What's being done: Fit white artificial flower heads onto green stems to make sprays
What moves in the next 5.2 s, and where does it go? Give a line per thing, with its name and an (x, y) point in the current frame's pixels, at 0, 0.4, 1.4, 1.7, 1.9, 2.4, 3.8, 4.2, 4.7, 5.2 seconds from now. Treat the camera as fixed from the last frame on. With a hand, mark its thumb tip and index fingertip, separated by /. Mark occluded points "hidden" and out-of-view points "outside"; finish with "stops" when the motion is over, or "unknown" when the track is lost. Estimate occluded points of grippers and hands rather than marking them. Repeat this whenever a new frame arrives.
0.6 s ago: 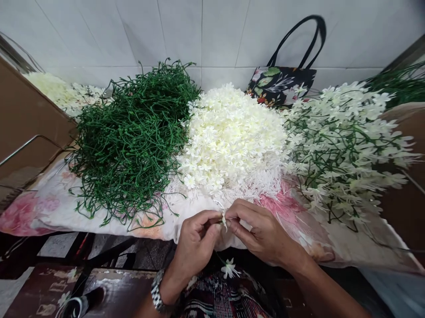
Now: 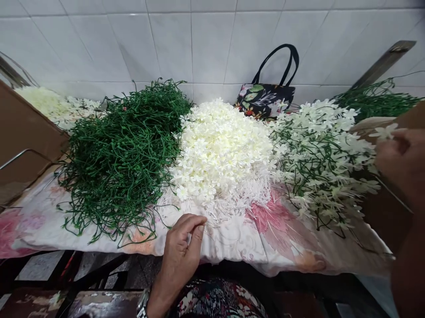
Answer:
white flower head: hidden hidden (213, 221) (203, 229) (202, 226) (194, 228) (209, 233) (211, 235) (210, 237) (208, 240)
thin white stamen piece: hidden hidden hidden (233, 216) (219, 220) (211, 227) (214, 232) (215, 236) (213, 237) (209, 239)
left hand: (201, 225)/(209, 226) (190, 219)/(200, 218) (210, 220)/(215, 223) (196, 231)/(196, 236) (194, 231)/(193, 233) (192, 233)/(188, 240) (213, 234)/(209, 244) (209, 235)/(208, 239) (211, 235)/(209, 237) (213, 241)/(209, 241)

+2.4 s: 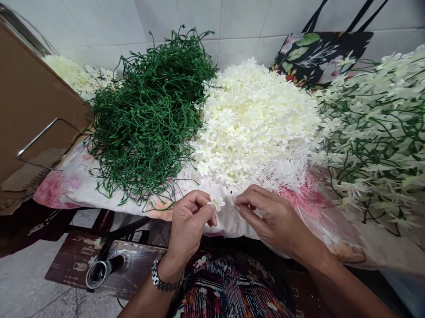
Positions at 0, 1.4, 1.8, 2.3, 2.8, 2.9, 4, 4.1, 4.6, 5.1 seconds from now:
white flower head: (216, 203) (233, 209) (235, 212) (234, 213) (232, 216) (232, 214) (217, 204) (216, 203) (226, 213) (239, 209)
thin white stamen piece: (233, 204) (238, 209) (240, 213) (237, 214) (233, 216) (234, 214) hidden hidden hidden hidden
left hand: (214, 208)/(210, 213) (238, 210)/(232, 220) (234, 211)/(232, 215) (236, 211)/(233, 213) (238, 217)/(233, 217) (230, 215)/(225, 211) (213, 204)/(210, 197) (214, 205)/(211, 197) (220, 216)/(229, 210) (177, 199)/(186, 205)
right hand: (241, 203)/(236, 208) (243, 206)/(241, 212) (245, 210)/(241, 213) (242, 214)/(238, 214) (239, 215)/(235, 219) (249, 209)/(244, 208) (278, 208)/(266, 207) (274, 209)/(264, 203) (234, 217)/(229, 220) (246, 211)/(241, 212)

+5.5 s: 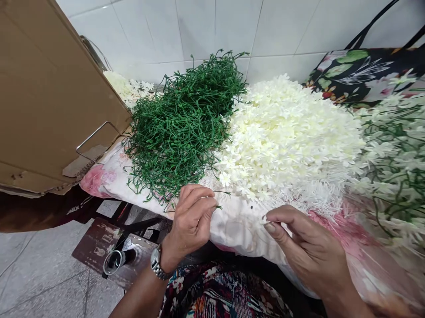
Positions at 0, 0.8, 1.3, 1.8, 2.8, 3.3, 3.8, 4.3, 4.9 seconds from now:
white flower head: (264, 221) (263, 236) (255, 228) (252, 223) (254, 224) (254, 226) (248, 223) (250, 227) (251, 228)
thin green stem: (216, 200) (251, 237) (247, 230) (247, 227) (247, 228) (249, 227) (244, 224) (243, 220) (243, 214)
left hand: (210, 205)/(222, 209) (254, 237)/(256, 245) (248, 229)/(250, 241) (245, 225)/(248, 238) (246, 228)/(249, 237) (245, 225)/(250, 234) (242, 222)/(246, 233) (242, 226)/(244, 234) (243, 227)/(251, 234)
right hand: (268, 224)/(268, 227) (273, 235)/(268, 245) (267, 230)/(262, 240) (261, 225)/(259, 234) (266, 230)/(258, 232) (260, 226)/(257, 230) (257, 221)/(250, 227) (264, 235)/(256, 230) (260, 227)/(255, 231)

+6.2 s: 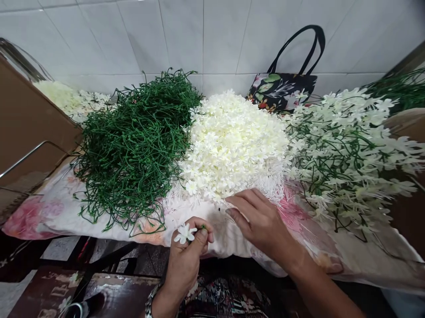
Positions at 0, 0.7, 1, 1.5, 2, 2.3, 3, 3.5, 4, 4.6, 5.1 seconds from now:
white flower head: (185, 233) (195, 211) (201, 214) (189, 223) (205, 232) (207, 234) (200, 232) (204, 240) (193, 245) (218, 257) (211, 254)
thin green stem: (202, 231) (201, 214) (207, 219) hidden hidden hidden hidden hidden (209, 231) (225, 239) (224, 236)
white flower head: hidden (229, 200) (225, 212) (215, 221) (227, 231) (231, 234) (228, 239) (231, 235) (237, 231) (233, 240) (230, 236)
thin white stamen piece: hidden hidden hidden hidden (234, 227) (236, 230) (232, 237) (235, 235) hidden hidden hidden
left hand: (211, 227)/(211, 236) (213, 207)/(212, 203) (220, 216)/(217, 221) (207, 224)/(205, 228) (221, 233)/(223, 239) (224, 235)/(225, 242) (234, 237)/(224, 238) (226, 235)/(223, 228) (216, 228)/(226, 233) (223, 247)/(240, 236) (221, 242)/(227, 256)
right hand: (229, 211)/(222, 209) (240, 201)/(239, 210) (241, 214)/(239, 224) (235, 222)/(236, 231) (234, 228)/(233, 231) (235, 229)/(234, 234) (232, 236)/(230, 240) (229, 242)/(225, 230) (238, 229)/(238, 234) (235, 237)/(231, 244) (236, 234)/(232, 241)

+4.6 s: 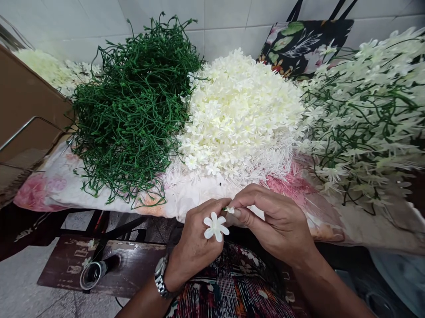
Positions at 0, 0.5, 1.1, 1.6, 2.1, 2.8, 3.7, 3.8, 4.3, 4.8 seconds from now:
white flower head: (216, 226) (209, 223) (209, 221) (209, 216) (198, 210) (198, 212) (208, 206) stops
thin green stem: (224, 210) (223, 208) (221, 204) (219, 202) (213, 202) (215, 204) (216, 206) (216, 206) (218, 202) (216, 202)
white flower head: (231, 210) (229, 207) (225, 203) (222, 201) (223, 201) (224, 205) (222, 202) stops
left hand: (221, 217)/(239, 208) (219, 213)/(224, 225) (222, 208)/(220, 223) (220, 207)/(216, 221) (218, 200)/(218, 213) (217, 206)/(222, 215) (217, 204)/(219, 216) (217, 204)/(220, 215) (219, 203)/(222, 212) (219, 200)/(223, 208)
right hand: (234, 207)/(229, 213) (235, 204)/(231, 211) (227, 201)/(227, 209) (225, 200)/(224, 208) (226, 205)/(224, 196) (234, 209)/(225, 207) (227, 199)/(221, 202) (226, 199)/(222, 203) (230, 198)/(228, 204) (228, 195)/(225, 201)

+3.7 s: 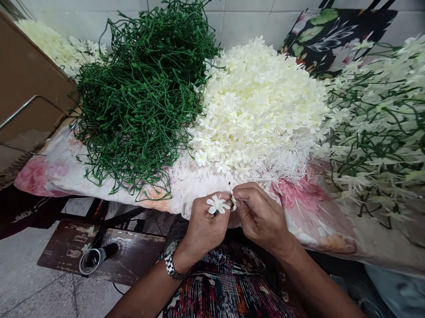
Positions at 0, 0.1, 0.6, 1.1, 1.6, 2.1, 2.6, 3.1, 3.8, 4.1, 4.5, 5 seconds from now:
white flower head: (217, 205) (218, 205) (215, 202) (215, 202) (211, 199) (208, 204) (220, 202) hidden hidden hidden hidden hidden
thin green stem: (226, 206) (226, 205) (229, 202) (227, 201) (224, 198) (228, 199) (239, 202) outside hidden hidden hidden hidden
white flower head: (234, 202) (234, 202) (237, 202) (235, 200) (232, 201) (236, 203) (251, 207) hidden hidden hidden hidden hidden
white flower head: hidden hidden hidden hidden hidden hidden hidden hidden hidden hidden (238, 183) (227, 196)
left hand: (228, 204)/(229, 216) (228, 204)/(230, 216) (229, 203)/(232, 213) (230, 200)/(234, 209) (227, 199)/(228, 208) (228, 200)/(230, 209) (248, 201)/(247, 204) (225, 198)/(225, 189) (206, 190)/(216, 191) (210, 183)/(221, 187) (226, 187)/(239, 173) (219, 197)/(220, 203)
right hand: (239, 199)/(233, 202) (238, 199)/(234, 204) (242, 199)/(240, 205) (241, 196)/(237, 202) (240, 198)/(236, 203) (246, 201)/(240, 205) (261, 204)/(252, 208) outside (274, 178)/(262, 180) (250, 169)/(248, 179) (256, 183)/(249, 188) (268, 185)/(261, 190)

